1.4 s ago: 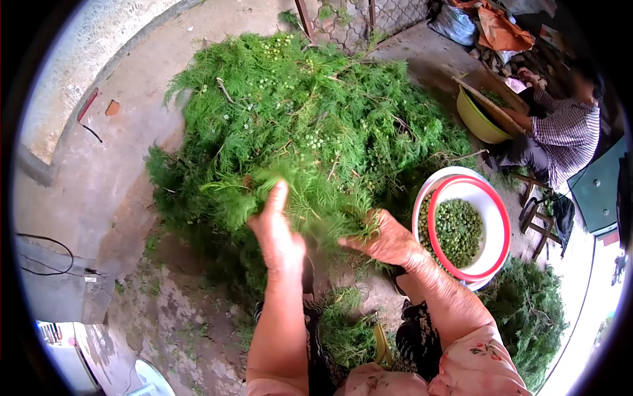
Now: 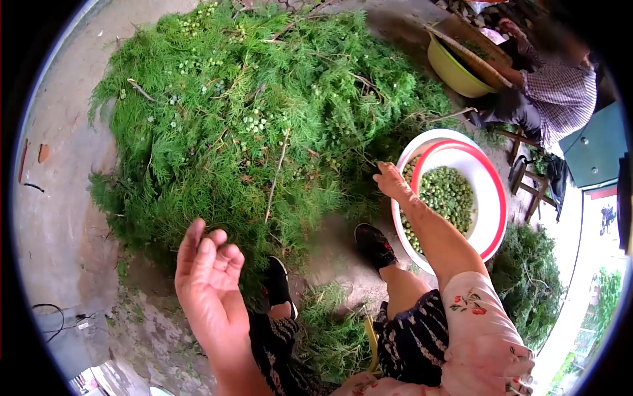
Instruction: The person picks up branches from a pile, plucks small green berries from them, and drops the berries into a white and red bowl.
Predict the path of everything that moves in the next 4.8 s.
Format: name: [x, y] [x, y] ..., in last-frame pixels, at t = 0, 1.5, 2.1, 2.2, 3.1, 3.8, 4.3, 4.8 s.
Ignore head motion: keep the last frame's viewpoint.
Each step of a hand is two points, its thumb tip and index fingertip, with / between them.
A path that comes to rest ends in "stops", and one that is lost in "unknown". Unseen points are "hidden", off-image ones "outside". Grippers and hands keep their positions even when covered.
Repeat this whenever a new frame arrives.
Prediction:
forked green cypress branch: hidden [247, 318] outside outside outside [384, 391] [374, 395] [369, 389]
left hand: [205, 241]/[200, 224] [256, 338]/[254, 349] outside outside outside outside outside outside/[368, 388]
right hand: [375, 176]/[378, 164] [303, 374]/[299, 371] outside outside [422, 331]/[420, 341] [531, 244]/[521, 233] [417, 361]/[418, 350] [389, 383]/[394, 370]

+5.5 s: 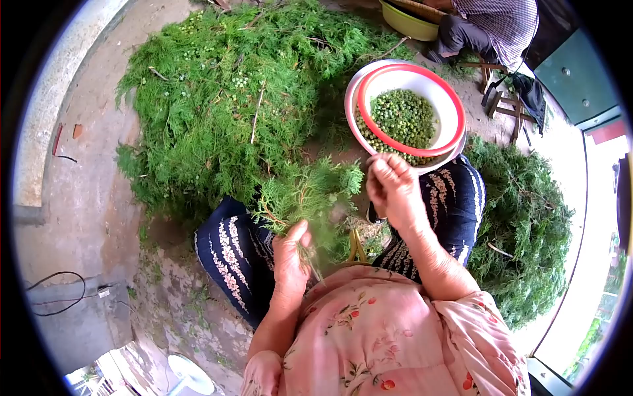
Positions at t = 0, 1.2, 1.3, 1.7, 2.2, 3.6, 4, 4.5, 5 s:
forked green cypress branch: [309, 200] [323, 190] [320, 193] [316, 194] [329, 190] [330, 185] [338, 191] stops
left hand: [305, 222]/[301, 222] [317, 223]/[320, 229] [318, 222]/[322, 229] [308, 223]/[320, 220] [315, 223]/[323, 225] [311, 231]/[325, 230] [321, 234]/[341, 228] [319, 233]/[334, 238] [317, 237]/[327, 241]
right hand: [377, 164]/[371, 164] [332, 193]/[337, 193] [340, 185]/[344, 195] [339, 200]/[332, 196] [337, 194]/[334, 199] [331, 212]/[322, 196] [335, 202]/[329, 198] [336, 196]/[333, 194] [361, 170]/[364, 169]

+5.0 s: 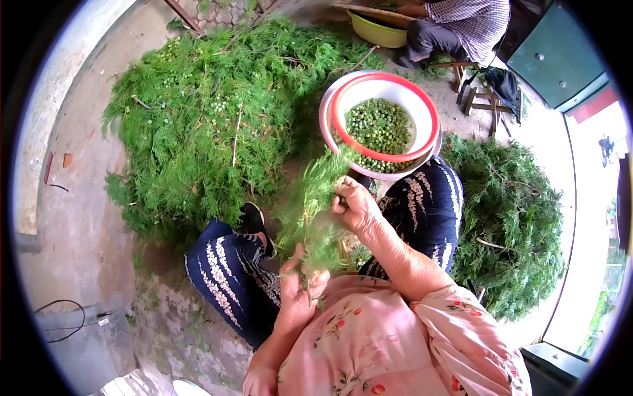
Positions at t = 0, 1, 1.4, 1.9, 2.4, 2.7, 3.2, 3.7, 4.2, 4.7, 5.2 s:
forked green cypress branch: [315, 208] [296, 197] [296, 200] [284, 210] [287, 207] [294, 216] [282, 214] [282, 209] [299, 203] [326, 205] [341, 192]
left hand: [298, 249]/[307, 252] [287, 245]/[298, 244] [293, 250]/[301, 246] [281, 245]/[288, 240] [282, 241]/[293, 238] [289, 246]/[298, 250] [273, 244]/[283, 243] [291, 240]/[295, 238] [296, 250]/[292, 231] [289, 251]/[269, 227] [273, 246]/[252, 228]
right hand: [335, 182]/[338, 181] [331, 175]/[326, 179] [297, 209]/[299, 199] [340, 176]/[340, 174] [298, 246]/[293, 236] [313, 232]/[308, 224] [386, 122]/[383, 123] [409, 120]/[403, 119] [313, 230]/[302, 205] [336, 190]/[330, 182] [350, 180]/[345, 173]

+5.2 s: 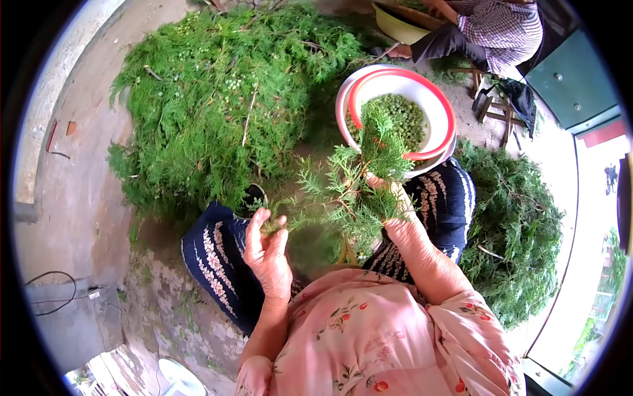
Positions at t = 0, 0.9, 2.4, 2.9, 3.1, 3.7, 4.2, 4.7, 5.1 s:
forked green cypress branch: [358, 182] [431, 178] hidden hidden hidden hidden hidden hidden hidden
small green cypress sprig: hidden hidden hidden [265, 108] [242, 97] [218, 81] [232, 72] [242, 69] [241, 71]
left hand: [282, 231]/[262, 211] [322, 241]/[315, 225] [204, 105]/[210, 102] [210, 98]/[213, 96] [222, 96]/[217, 94] [211, 98]/[210, 99] [226, 85]/[227, 89] [233, 87]/[233, 87] [234, 86]/[232, 91]
right hand: [369, 172]/[363, 164] [446, 142]/[440, 146] [304, 137]/[305, 140] [278, 111]/[279, 113] [255, 113]/[256, 116] [251, 81]/[246, 75] [248, 82]/[260, 72] [236, 91]/[251, 96] [239, 89]/[240, 104]

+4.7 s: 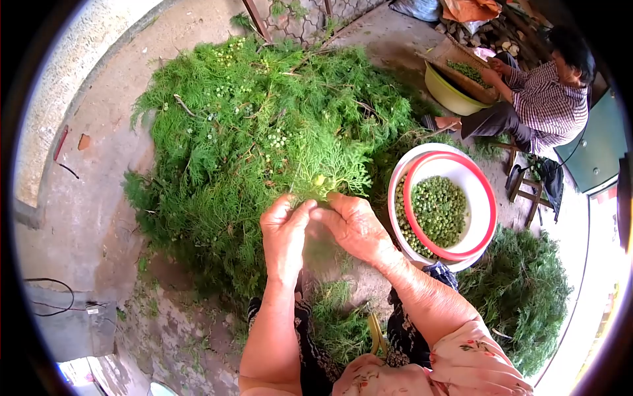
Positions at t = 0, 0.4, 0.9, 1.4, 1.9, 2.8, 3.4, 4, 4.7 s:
small green cypress sprig: [322, 176] [321, 180] [316, 184] [329, 193] [344, 203] [370, 232] [376, 245] [355, 222] hidden
left hand: [310, 200]/[310, 200] [310, 199]/[308, 207] [294, 191]/[290, 198] [331, 209]/[328, 213] [348, 223]/[346, 226] [351, 249]/[350, 240] [353, 255]/[353, 252] [346, 238]/[341, 226] [334, 254]/[327, 251]
right hand: [314, 211]/[331, 216] [319, 208]/[320, 231] [350, 184]/[342, 193] [331, 203]/[337, 168] [347, 181]/[348, 190] [475, 185]/[475, 186] [479, 195]/[480, 180] [362, 233]/[370, 224] [534, 274]/[536, 279]

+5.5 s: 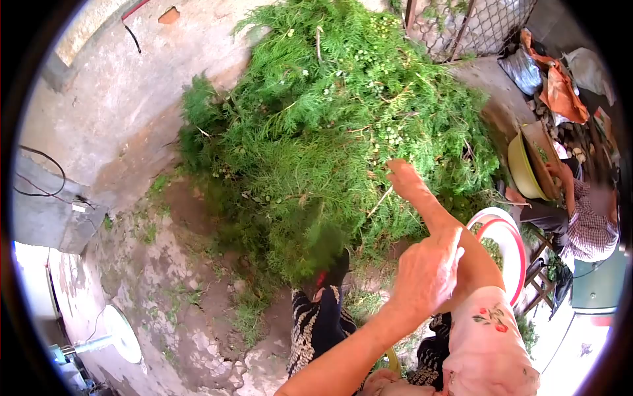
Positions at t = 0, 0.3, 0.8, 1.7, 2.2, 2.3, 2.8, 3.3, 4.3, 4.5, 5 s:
broad cypress branch with pale berries: [331, 163] [304, 154] [336, 163] [432, 170] [443, 172] [452, 174] [499, 189] [507, 192] [506, 205] [505, 198] [484, 191]
left hand: [455, 251]/[454, 231] [435, 227]/[432, 209] [439, 227]/[438, 215] [467, 208]/[443, 182] [460, 207]/[441, 200] [468, 209]/[445, 199] [493, 222]/[470, 211] [498, 227]/[472, 228] [495, 229]/[475, 219] [500, 226]/[479, 219] [481, 215]/[437, 205]
right hand: [389, 176]/[389, 168] [346, 152]/[350, 139] [385, 166]/[389, 168] [437, 244]/[438, 237] [502, 221]/[501, 211] [506, 217]/[510, 206] [501, 219]/[509, 203] [519, 209]/[512, 208] [497, 230]/[501, 215] [507, 219]/[504, 213] [494, 226]/[491, 218]

